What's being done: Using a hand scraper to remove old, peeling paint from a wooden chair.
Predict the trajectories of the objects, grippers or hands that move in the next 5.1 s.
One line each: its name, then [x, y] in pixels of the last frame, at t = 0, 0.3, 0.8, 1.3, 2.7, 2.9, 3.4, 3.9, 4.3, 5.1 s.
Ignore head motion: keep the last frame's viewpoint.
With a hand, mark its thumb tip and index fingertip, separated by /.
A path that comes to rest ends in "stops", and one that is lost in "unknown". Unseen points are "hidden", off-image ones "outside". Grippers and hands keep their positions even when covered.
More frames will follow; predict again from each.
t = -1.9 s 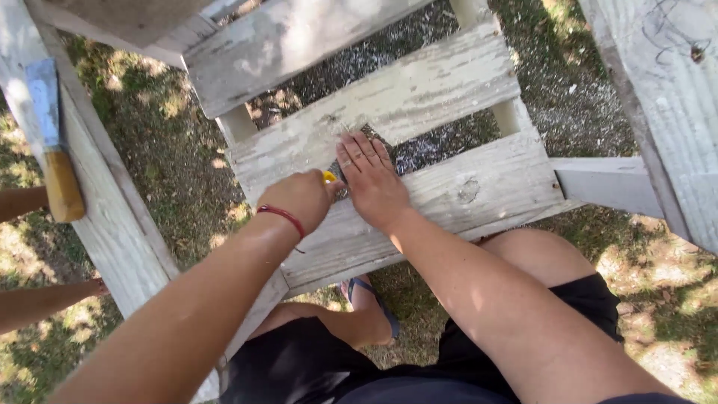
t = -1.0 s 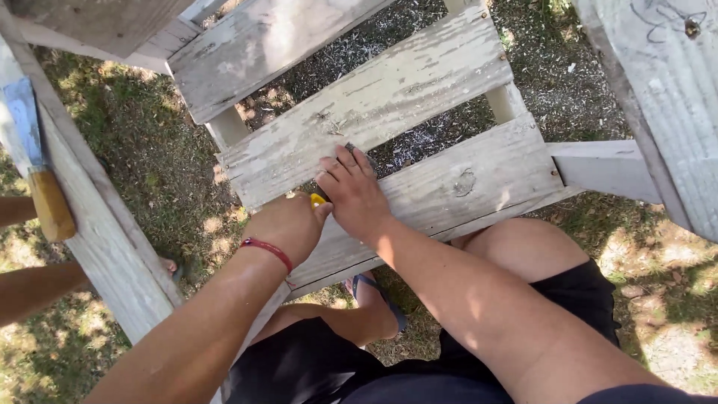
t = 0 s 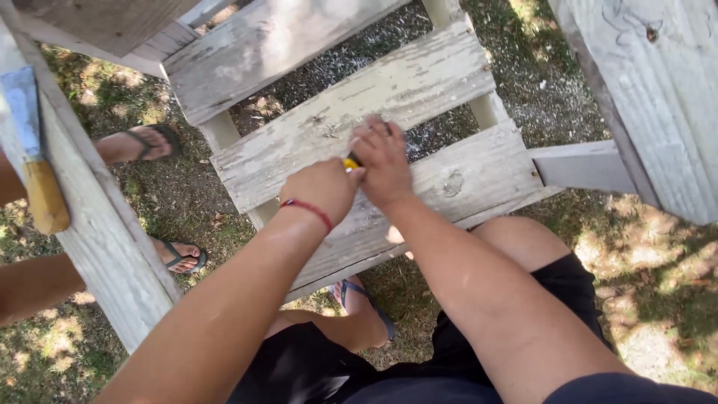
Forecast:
yellow-handled paint scraper: [353, 160] [341, 171] [368, 145] [327, 174] [389, 133] [368, 140] [402, 116] [444, 103] [465, 136] [492, 129]
left hand: [355, 170]/[337, 181] [353, 179]/[331, 189] [373, 161]/[350, 172] [337, 182]/[310, 196] [399, 139]/[368, 151] [388, 144]/[355, 158] [420, 125]/[385, 134] [455, 112]/[420, 122] [441, 137]/[433, 140] [478, 85]/[467, 103]
right hand: [347, 165]/[351, 149] [345, 173]/[343, 156] [364, 157]/[365, 141] [322, 179]/[322, 164] [381, 141]/[383, 120] [369, 145]/[370, 127] [398, 122]/[401, 106] [437, 112]/[437, 90] [485, 156]/[484, 146] [517, 150]/[515, 122]

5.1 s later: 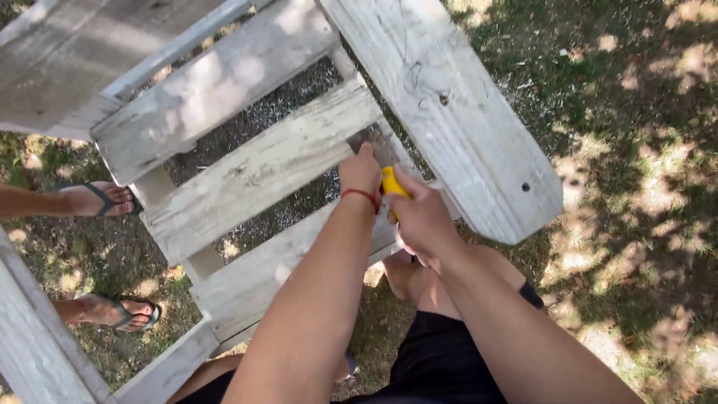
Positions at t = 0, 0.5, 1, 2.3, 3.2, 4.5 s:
yellow-handled paint scraper: [385, 171] [379, 156] [384, 163] [370, 153] [365, 139] [332, 160]
left hand: [371, 133]/[371, 147] [363, 129]/[362, 138] [368, 142]/[365, 159] [359, 114]/[351, 130] [367, 118]/[358, 135] [339, 138]/[328, 147]
right hand: [393, 190]/[396, 165] [378, 184]/[385, 158] [382, 190]/[390, 162] [364, 168]/[377, 144] [364, 167]/[373, 142] [310, 179]/[327, 152]

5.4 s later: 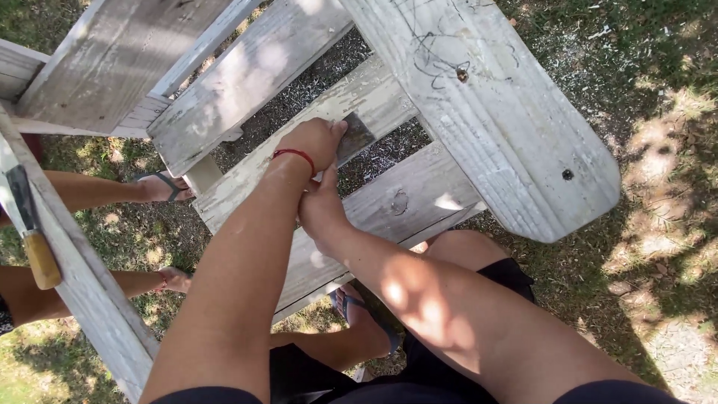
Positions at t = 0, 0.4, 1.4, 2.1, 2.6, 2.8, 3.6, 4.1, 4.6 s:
yellow-handled paint scraper: [319, 160] [312, 155] [333, 139] [339, 140] [331, 147] [329, 149] [318, 153] [314, 155] [324, 152]
left hand: [352, 125]/[336, 144] [346, 126]/[326, 144] [364, 113]/[347, 129] [373, 110]/[354, 126] [365, 120]/[347, 140] [359, 119]/[341, 139] [352, 122]/[338, 134] [362, 136]/[348, 134] [354, 148]/[342, 133]
right hand: [299, 195]/[331, 150] [291, 192]/[307, 155] [309, 180]/[342, 139] [317, 179]/[343, 130] [303, 190]/[325, 143] [303, 187]/[320, 146] [293, 195]/[323, 144] [293, 191]/[319, 152] [300, 190]/[327, 148]

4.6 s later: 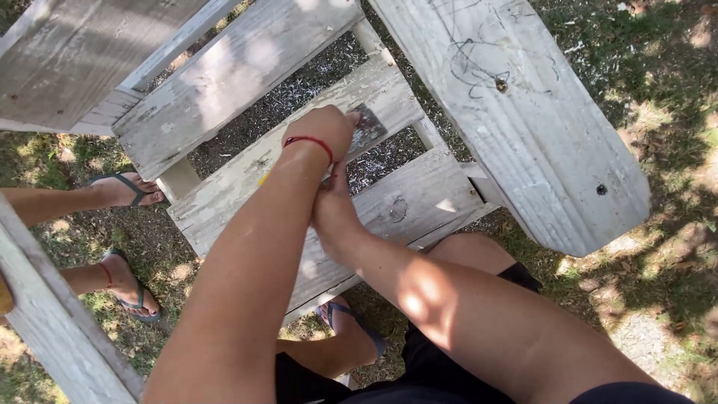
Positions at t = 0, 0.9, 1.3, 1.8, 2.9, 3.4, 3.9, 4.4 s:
yellow-handled paint scraper: [325, 150] [335, 152] [340, 150] [344, 143] [336, 141] [333, 147] [346, 141] [352, 118]
left hand: [357, 146]/[341, 130] [373, 116]/[351, 140] [365, 149]/[351, 139] [371, 164]/[362, 131] [349, 162]/[357, 123] [371, 134]/[354, 130] [361, 141]/[365, 117] [379, 91]/[359, 108]
right hand: [302, 191]/[329, 146] [315, 197]/[331, 147] [313, 187]/[326, 156] [321, 193]/[336, 150] [310, 180]/[327, 141] [309, 198]/[320, 145] [340, 162]/[341, 137] [352, 150]/[356, 132]

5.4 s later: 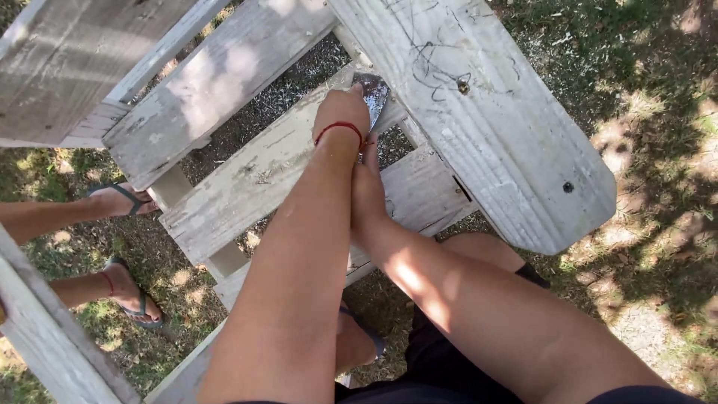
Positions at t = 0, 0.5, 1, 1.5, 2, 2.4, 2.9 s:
yellow-handled paint scraper: [361, 128] [390, 169] [383, 160] [383, 160] [375, 139] [372, 164] [367, 154]
left hand: [363, 88]/[351, 108] [395, 141]/[381, 158] [382, 129]/[373, 146] [380, 122]/[376, 131] [386, 109]/[364, 124] [382, 127]/[365, 141] [376, 124]/[362, 141]
right hand: [343, 167]/[373, 133] [384, 186]/[400, 148] [378, 172]/[391, 140] [373, 161]/[394, 129] [370, 151]/[387, 121] [366, 172]/[388, 142] [362, 169]/[386, 136]

